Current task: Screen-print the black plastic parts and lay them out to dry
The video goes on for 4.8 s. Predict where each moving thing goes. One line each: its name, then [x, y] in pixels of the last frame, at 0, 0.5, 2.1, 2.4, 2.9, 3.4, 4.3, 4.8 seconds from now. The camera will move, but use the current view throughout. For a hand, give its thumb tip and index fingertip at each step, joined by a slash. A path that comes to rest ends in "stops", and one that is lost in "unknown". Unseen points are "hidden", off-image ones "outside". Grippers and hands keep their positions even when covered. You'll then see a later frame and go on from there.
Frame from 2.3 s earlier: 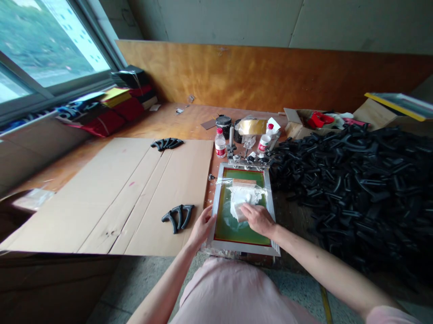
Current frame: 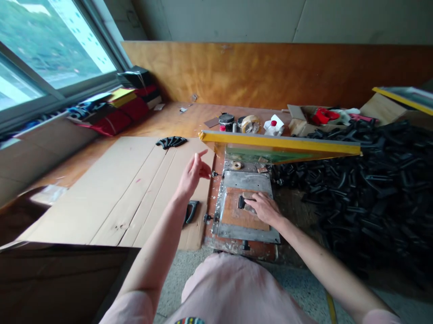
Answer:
aluminium screen-printing frame: [267, 150] [250, 201] [260, 158] [272, 149] stops
black plastic handle: [193, 211] [193, 211] [193, 211] [193, 211] [193, 211] [193, 211] [189, 207] [176, 157]
black plastic handle: [186, 211] [186, 211] [186, 211] [186, 211] [186, 211] [186, 211] [182, 208] [171, 157]
black plastic handle: [178, 213] [178, 213] [178, 213] [178, 213] [178, 213] [178, 213] [172, 208] [163, 154]
black plastic handle: [169, 219] [170, 218] [170, 218] [170, 218] [170, 218] [170, 218] [163, 212] [157, 155]
black plastic handle: [246, 202] hidden [250, 203] [246, 196] [157, 233] [164, 224] [157, 222] [155, 161]
black plastic handle: hidden hidden hidden hidden [307, 200] [271, 192] [251, 203] [251, 203]
left hand: [198, 156]/[208, 154] [214, 199]/[218, 196] [207, 156]/[216, 150] [240, 199]/[242, 203] [163, 226]/[170, 233] [171, 220]/[166, 227] [187, 216]/[179, 211] [177, 165]/[172, 162]
right hand: [252, 206]/[245, 201] [274, 191]/[270, 191] [268, 185]/[272, 188] [251, 203]/[253, 206] [311, 199]/[305, 199] [279, 195]/[272, 189] [270, 207]/[263, 206] unknown

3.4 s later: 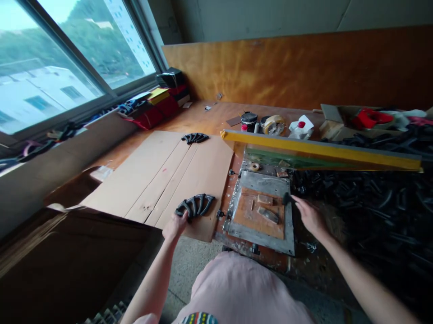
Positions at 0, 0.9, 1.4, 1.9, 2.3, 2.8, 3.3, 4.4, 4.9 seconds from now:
aluminium screen-printing frame: [298, 155] [298, 155] [298, 155] [298, 155] [298, 155] [270, 208] [262, 205] [289, 151] [284, 152]
wooden squeegee: [277, 147] [277, 147] [277, 147] [277, 147] [277, 147] [277, 147] [262, 207] hidden hidden
black plastic handle: [208, 203] [204, 201] [197, 151] [200, 147] stops
black plastic handle: [202, 203] [198, 201] [194, 152] [195, 145] [197, 148] stops
black plastic handle: [196, 204] [191, 200] [189, 151] [190, 143] [192, 148] stops
black plastic handle: [189, 207] [182, 202] [182, 149] [185, 145] [187, 148] stops
black plastic handle: [181, 212] [176, 210] [180, 155] [181, 149] stops
black plastic handle: [290, 199] [266, 208] [266, 208] [266, 208] [260, 207] hidden hidden [261, 206] [228, 203]
left hand: [188, 210]/[183, 216] [202, 209]/[195, 203] [197, 160]/[194, 157] [201, 155]/[198, 148] [227, 146]/[233, 147] [233, 197]/[231, 190] [233, 205]/[231, 198] [225, 147]/[237, 150] [234, 204]/[236, 211]
right hand: [299, 204]/[292, 196] [287, 215]/[280, 212] unknown

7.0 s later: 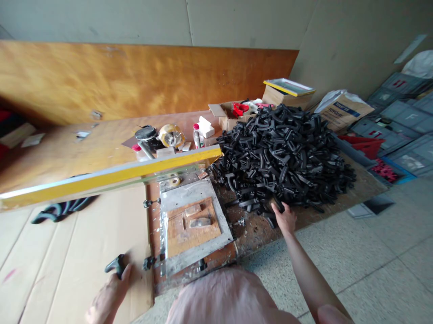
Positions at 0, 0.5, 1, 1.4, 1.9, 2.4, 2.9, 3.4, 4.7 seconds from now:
aluminium screen-printing frame: [149, 173] [149, 173] [149, 173] [149, 173] [149, 173] [174, 202] [186, 222] [190, 219] [177, 165]
wooden squeegee: hidden hidden hidden hidden hidden [160, 176] [176, 212] hidden hidden
black plastic handle: hidden [117, 266] [117, 267] [117, 268] [102, 283] stops
black plastic handle: hidden hidden [259, 200] [188, 219] [180, 222] hidden hidden hidden [134, 255]
right hand: [274, 204]/[282, 203] [273, 206]/[271, 202] [262, 201]/[260, 197] [187, 225]/[188, 216] [181, 235]/[176, 215] [218, 191]/[215, 190] [188, 210]/[186, 208] unknown

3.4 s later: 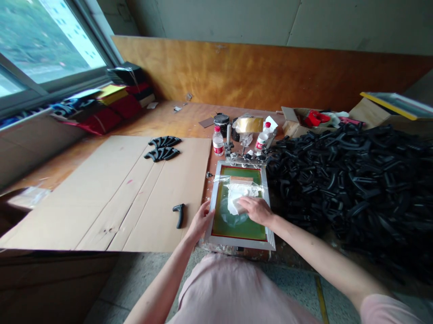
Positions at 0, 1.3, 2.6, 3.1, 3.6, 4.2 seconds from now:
aluminium screen-printing frame: [239, 203] [248, 153] [244, 201] [240, 203] [240, 203] [254, 162]
wooden squeegee: hidden hidden [244, 172] [240, 200] [241, 214] [246, 147]
black plastic handle: hidden [201, 208] [172, 216] stops
left hand: [214, 209]/[212, 202] [209, 209]/[212, 216] [206, 197]/[210, 193] [214, 209]/[211, 203] [214, 209]/[213, 205] [203, 156]/[210, 155]

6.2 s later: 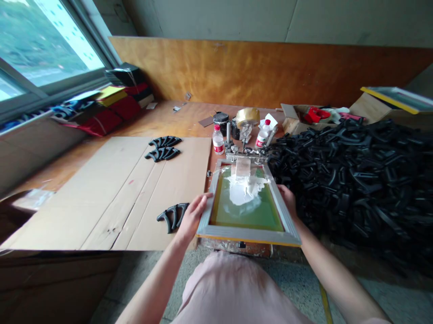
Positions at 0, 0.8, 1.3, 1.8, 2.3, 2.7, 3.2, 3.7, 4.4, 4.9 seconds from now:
aluminium screen-printing frame: [246, 198] [241, 201] [245, 199] [262, 149] [262, 149] [262, 149] [262, 149] [246, 200] [241, 201] [242, 201]
wooden squeegee: [244, 167] [241, 197] [246, 171] [246, 171] [246, 171] [246, 171] [246, 171] [246, 171] [246, 209] [242, 188]
black plastic handle: hidden hidden hidden [243, 199] [161, 219] [157, 223] stops
left hand: [205, 197]/[210, 192] [215, 210]/[213, 204] [208, 199]/[211, 195] [211, 167]/[219, 168] [172, 215]/[177, 221] [167, 219]/[167, 232] [191, 156]/[203, 156] [207, 199]/[210, 195] [214, 210]/[212, 205] [213, 208]/[211, 202]

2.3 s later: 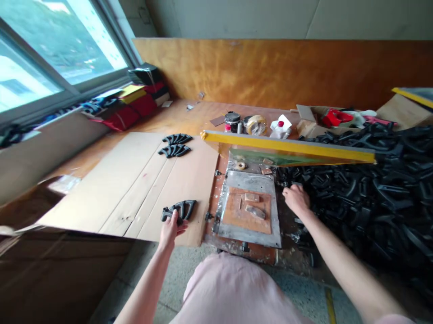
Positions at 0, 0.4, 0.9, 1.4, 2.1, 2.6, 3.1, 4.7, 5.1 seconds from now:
aluminium screen-printing frame: [274, 153] [274, 153] [274, 153] [254, 205] [248, 204] [249, 204] [271, 153] [277, 157] [277, 157]
wooden squeegee: [254, 174] [254, 174] [254, 174] [254, 174] [253, 213] [250, 191] hidden hidden hidden
black plastic handle: hidden hidden [247, 204] hidden hidden hidden [253, 204] [158, 224] [158, 223]
left hand: [179, 211]/[184, 217] [174, 215]/[173, 227] [201, 155]/[212, 156] [213, 200]/[217, 196] [219, 211]/[218, 205] [219, 209]/[217, 202] [208, 149]/[220, 150] [168, 217]/[163, 227] [190, 219]/[181, 214]
right hand: [282, 194]/[282, 198] [295, 192]/[298, 189] [252, 207]/[245, 202] unknown

